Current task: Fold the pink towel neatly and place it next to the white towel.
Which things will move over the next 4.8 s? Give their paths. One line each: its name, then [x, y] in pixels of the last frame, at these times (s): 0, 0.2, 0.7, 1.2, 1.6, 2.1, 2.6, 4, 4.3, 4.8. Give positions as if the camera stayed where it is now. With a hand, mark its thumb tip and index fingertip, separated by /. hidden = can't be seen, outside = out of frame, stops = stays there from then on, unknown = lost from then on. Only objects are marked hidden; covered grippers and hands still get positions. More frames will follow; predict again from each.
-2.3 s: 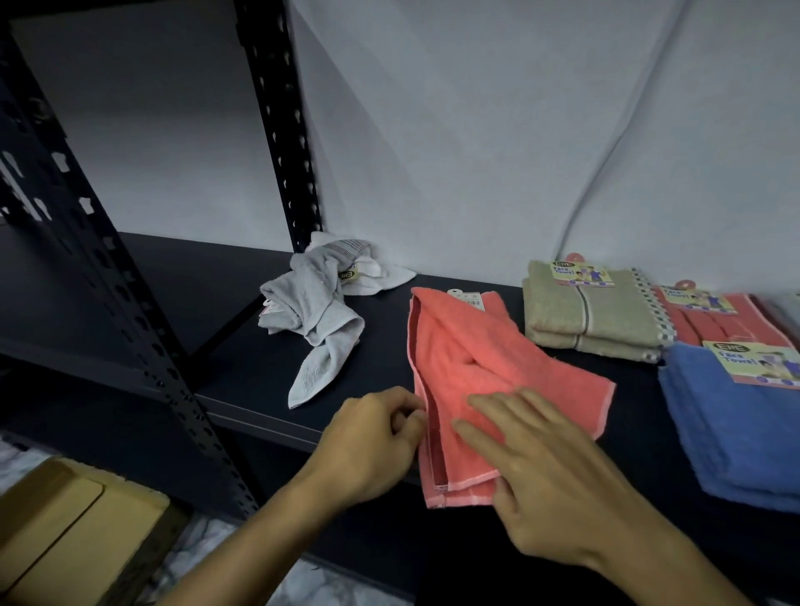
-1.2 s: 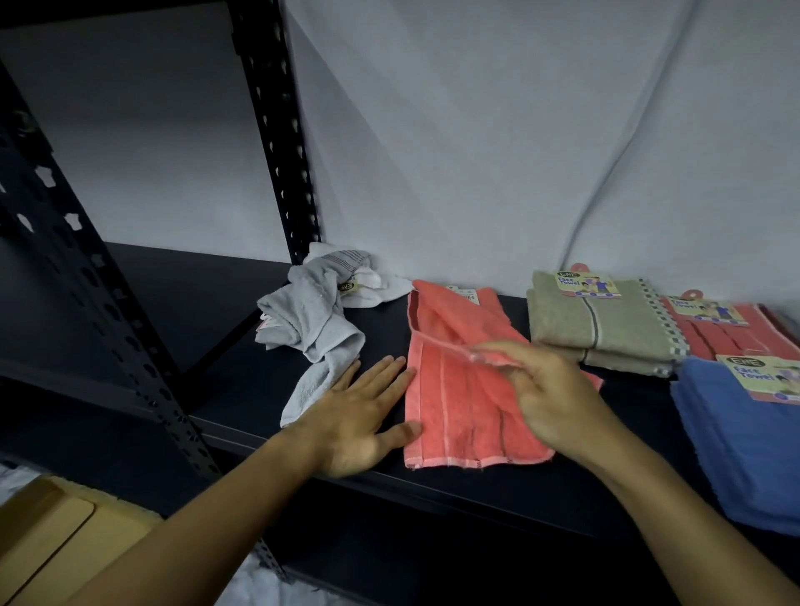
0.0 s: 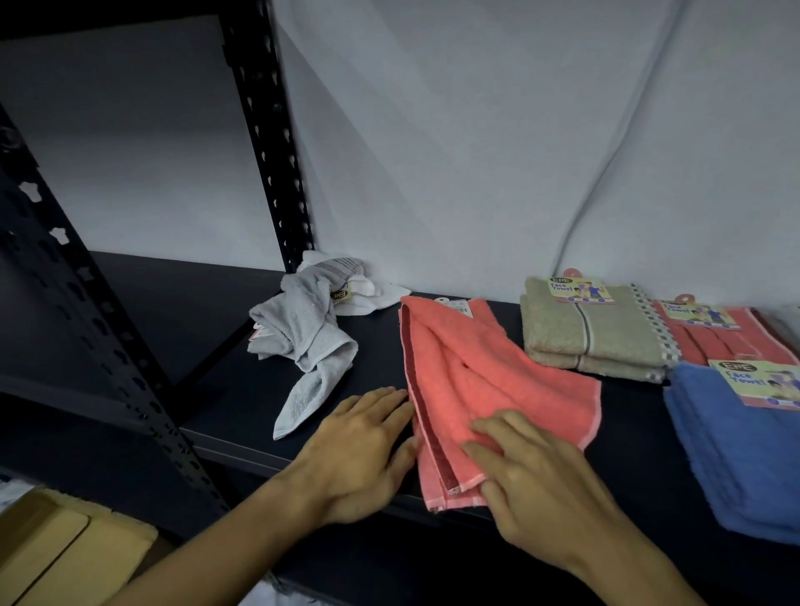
pink striped towel: [475, 387] [476, 388] [475, 392] [474, 395] [477, 393] [476, 387] [470, 372] [472, 382] [470, 384] [455, 371]
left hand: [421, 435]/[424, 387] [422, 446]/[423, 391] [421, 445]/[417, 388] [419, 447]/[417, 390] [409, 396]/[414, 361] [424, 371]/[411, 336] [419, 328]/[410, 300] [423, 483]/[430, 460] [409, 476]/[416, 458] [413, 484]/[410, 459]
right hand: [493, 482]/[475, 465] [465, 485]/[426, 433] [496, 473]/[455, 448] [453, 495]/[419, 449] [432, 509]/[415, 445] [433, 497]/[421, 455] [421, 474]/[398, 413] [573, 390]/[574, 401] [562, 351]/[569, 352] [426, 408]/[417, 394]

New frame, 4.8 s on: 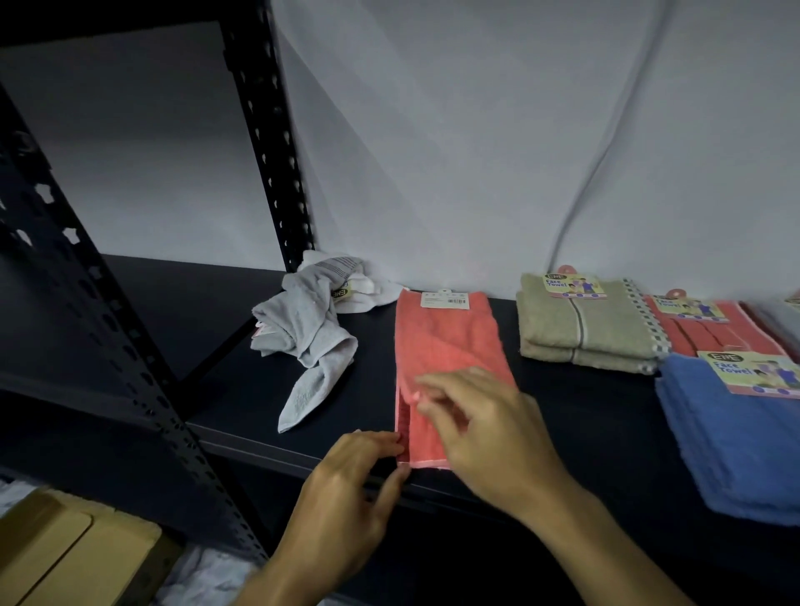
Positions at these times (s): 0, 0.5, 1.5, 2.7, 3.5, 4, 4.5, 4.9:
pink striped towel: [452, 362] [454, 371] [460, 372] [461, 372] [459, 370] [462, 377] [465, 377] [469, 378]
left hand: [413, 471]/[410, 448] [408, 471]/[409, 451] [478, 433]/[473, 425] [495, 453]/[486, 407] [494, 439]/[485, 425] [447, 311]/[427, 320] [433, 316]/[418, 296] [448, 303]/[441, 270]
right hand: [425, 397]/[416, 384] [418, 443]/[403, 438] [525, 445]/[535, 451] [547, 465]/[545, 470] [548, 494]/[545, 465] [529, 473]/[538, 470] [545, 510]/[563, 512] [536, 451]/[555, 418]

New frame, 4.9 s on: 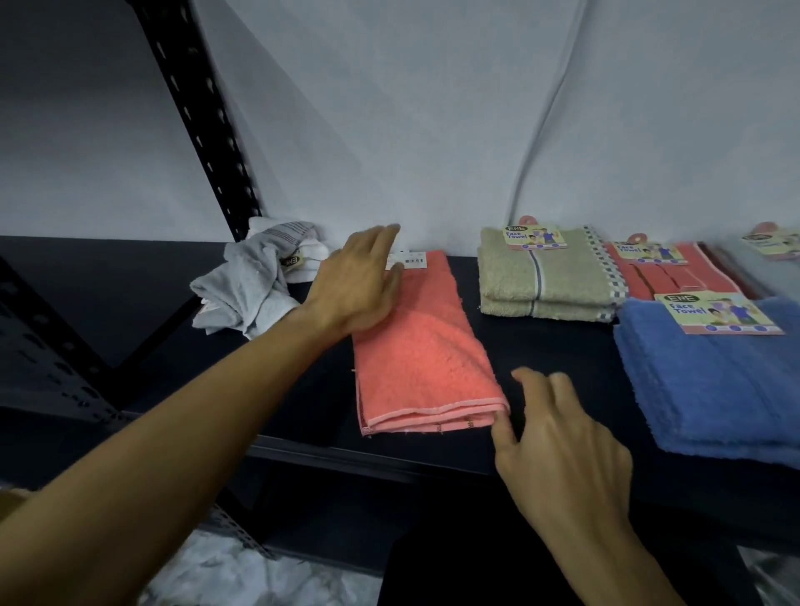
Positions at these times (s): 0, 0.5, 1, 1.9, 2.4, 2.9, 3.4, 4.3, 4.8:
pink striped towel: [421, 340] [414, 337] [416, 343] [415, 345] [415, 345] [415, 345] [415, 345] [436, 386] [422, 380]
left hand: [400, 262]/[392, 228] [377, 424]/[375, 420] [371, 435]/[367, 430] [398, 345]/[384, 322] [389, 311]/[380, 283] [402, 356]/[402, 343] [348, 461]/[381, 428] [370, 334]/[370, 323] [368, 324]/[362, 323]
right hand: [491, 409]/[511, 374] [497, 423]/[468, 401] [465, 448]/[464, 432] [429, 346]/[431, 324] [416, 316]/[425, 286] [434, 351]/[431, 328] [461, 479]/[457, 412] [466, 334]/[475, 331] [437, 327]/[451, 331]

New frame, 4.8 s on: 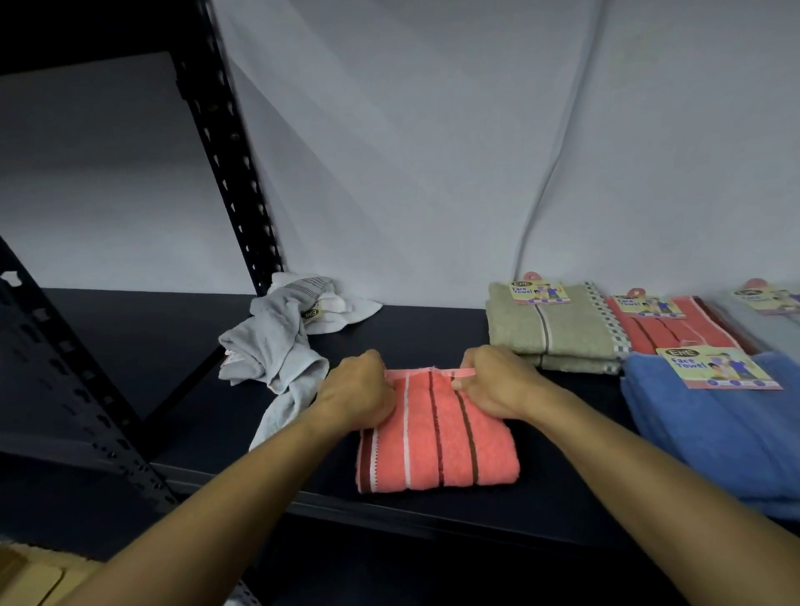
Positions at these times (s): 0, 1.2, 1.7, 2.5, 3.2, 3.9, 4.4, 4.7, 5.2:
pink striped towel: [436, 431] [436, 411] [437, 419] [437, 419] [432, 424] [450, 432] [464, 434] stops
left hand: [386, 376]/[380, 375] [384, 482]/[398, 453] [400, 395]/[408, 350] [419, 400]/[421, 360] [412, 434]/[393, 448] [424, 423]/[409, 378] [449, 418]/[418, 364] [454, 431]/[421, 380] [415, 409]/[384, 432]
right hand: [451, 380]/[465, 383] [516, 475]/[469, 428] [483, 402]/[452, 366] [436, 394]/[438, 355] [457, 420]/[449, 395] [447, 448]/[450, 387] [486, 437]/[481, 386] [484, 443]/[488, 392] [509, 407]/[538, 426]

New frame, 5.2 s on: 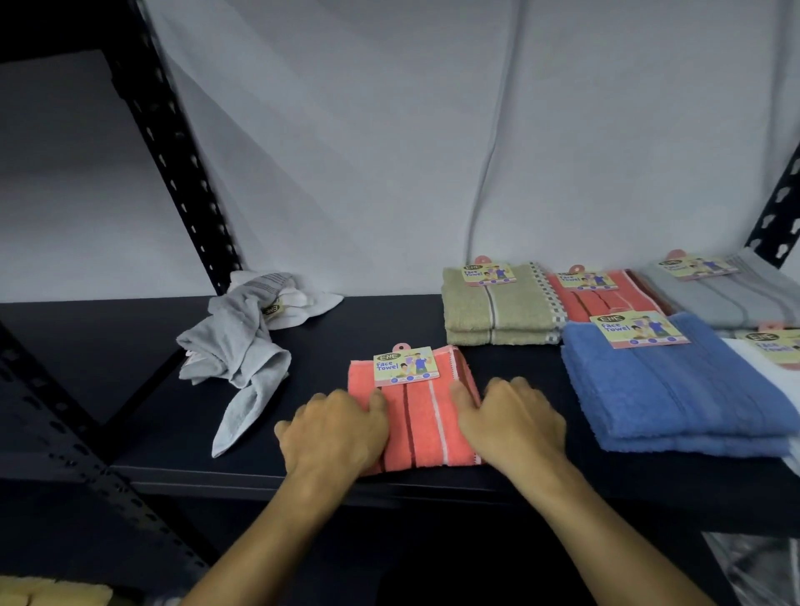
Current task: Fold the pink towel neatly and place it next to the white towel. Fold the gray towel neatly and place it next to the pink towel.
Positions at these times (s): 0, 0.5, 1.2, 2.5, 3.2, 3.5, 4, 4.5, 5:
pink striped towel: [415, 410] [412, 403] [622, 255] [602, 292] [597, 287] stops
gray towel: [236, 346] [236, 346] [236, 346] [236, 346] [236, 346] [236, 346] [252, 350] [269, 371] [331, 368]
left hand: [373, 388]/[346, 414] [383, 383]/[357, 388] [582, 234]/[552, 238] [602, 279]/[580, 259] [559, 263]/[554, 249] [398, 310]/[399, 296] [226, 334]/[209, 317] [250, 337]/[227, 340] [315, 384]/[327, 366]
right hand: [458, 378]/[488, 395] [452, 378]/[460, 384] [652, 234]/[654, 251] [617, 283]/[610, 261] [594, 268]/[578, 251] [454, 301]/[445, 307] [244, 378]/[261, 337] [286, 387]/[269, 364] [329, 320]/[383, 296]

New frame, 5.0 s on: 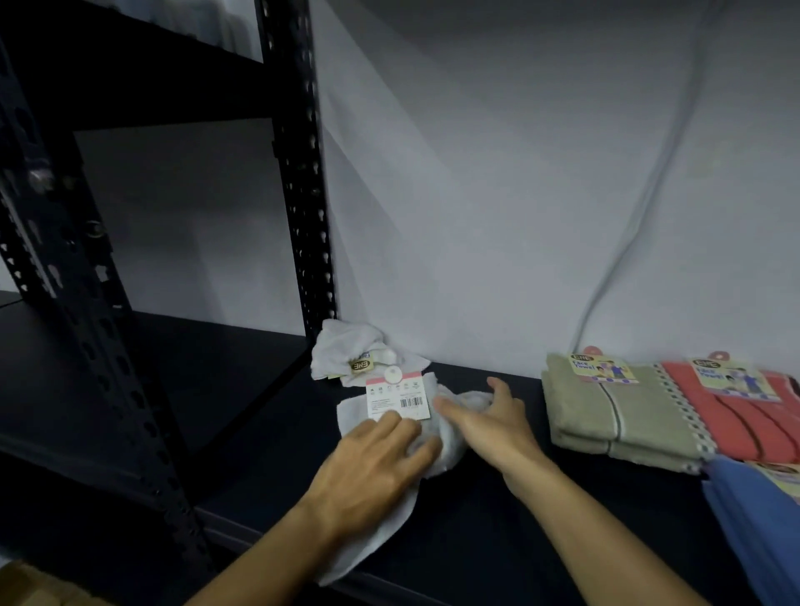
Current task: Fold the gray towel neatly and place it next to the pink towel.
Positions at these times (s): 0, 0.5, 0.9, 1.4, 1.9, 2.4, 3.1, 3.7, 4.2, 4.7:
gray towel: [419, 444] [406, 465] [431, 436] [533, 382] [516, 405] [515, 404] [472, 499] [463, 499] [464, 483] [493, 492]
left hand: [410, 465]/[427, 448] [408, 415]/[386, 400] [424, 344]/[414, 350] [453, 262]/[464, 265] [472, 231]/[487, 233] [459, 223]/[456, 245] [425, 410]/[430, 403] [401, 413]/[398, 403] [400, 502]/[409, 467] [403, 500]/[412, 468]
right hand: [434, 395]/[485, 375] [459, 460]/[470, 400] [468, 364]/[470, 339] [563, 227]/[555, 214] [596, 236]/[588, 223] [578, 248]/[551, 231] [518, 394]/[514, 363] [467, 434]/[463, 404] [480, 538]/[472, 535] [604, 507]/[613, 502]

